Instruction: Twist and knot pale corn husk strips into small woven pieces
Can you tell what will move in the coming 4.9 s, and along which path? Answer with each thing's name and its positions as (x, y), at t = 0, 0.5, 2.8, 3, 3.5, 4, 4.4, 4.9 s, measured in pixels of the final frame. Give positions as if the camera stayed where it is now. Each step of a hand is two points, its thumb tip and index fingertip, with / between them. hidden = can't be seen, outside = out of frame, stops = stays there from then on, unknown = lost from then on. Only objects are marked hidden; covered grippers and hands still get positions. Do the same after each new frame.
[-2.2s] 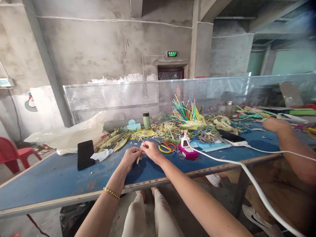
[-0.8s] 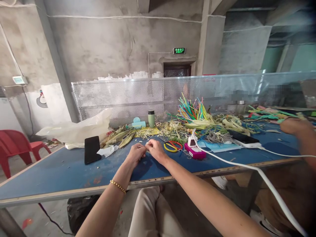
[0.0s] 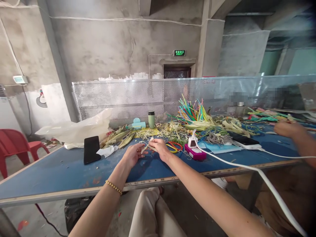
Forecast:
pale corn husk strips: (146, 147) (150, 143) hidden (149, 141) (148, 142) (149, 143) stops
left hand: (145, 146)/(146, 146) (153, 145)/(150, 146) (148, 136)/(149, 139) (150, 142)/(147, 144) (152, 144)/(149, 145) (152, 147)/(150, 149) stops
right hand: (148, 142)/(149, 145) (149, 144)/(151, 146) (141, 140)/(139, 134) (154, 134)/(153, 137) (151, 143)/(149, 146) (151, 146)/(150, 148) (152, 146)/(151, 150) (152, 147)/(151, 151)

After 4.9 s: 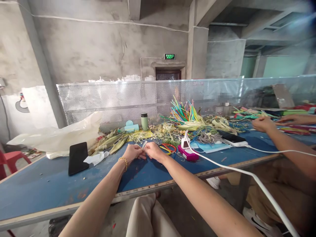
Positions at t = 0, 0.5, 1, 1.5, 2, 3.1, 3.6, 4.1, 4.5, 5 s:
right hand: (145, 150)/(145, 154) (144, 149)/(144, 153) (143, 150)/(144, 152) (143, 149)/(144, 152) (144, 150)/(144, 152) (144, 145)/(146, 148) stops

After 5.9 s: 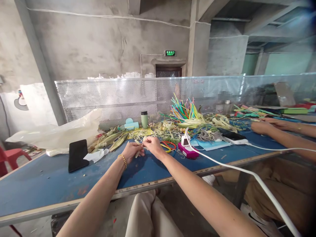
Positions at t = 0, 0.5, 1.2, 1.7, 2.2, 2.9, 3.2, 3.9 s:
pale corn husk strips: (141, 146) (141, 146) (141, 145) (145, 148) (143, 148) (144, 147) (144, 148) (137, 140)
left hand: (146, 146)/(143, 148) (147, 148)/(143, 148) (143, 148)/(143, 148) (148, 149)/(145, 151) (148, 147)/(145, 151) (146, 145)/(145, 149) (147, 146)/(145, 149) (139, 147)/(141, 142)
right hand: (143, 142)/(145, 146) (144, 144)/(144, 146) (147, 137)/(146, 141) (143, 142)/(146, 145) (143, 144)/(146, 147) (143, 142)/(146, 145) (143, 142)/(146, 145) (146, 137)/(145, 143)

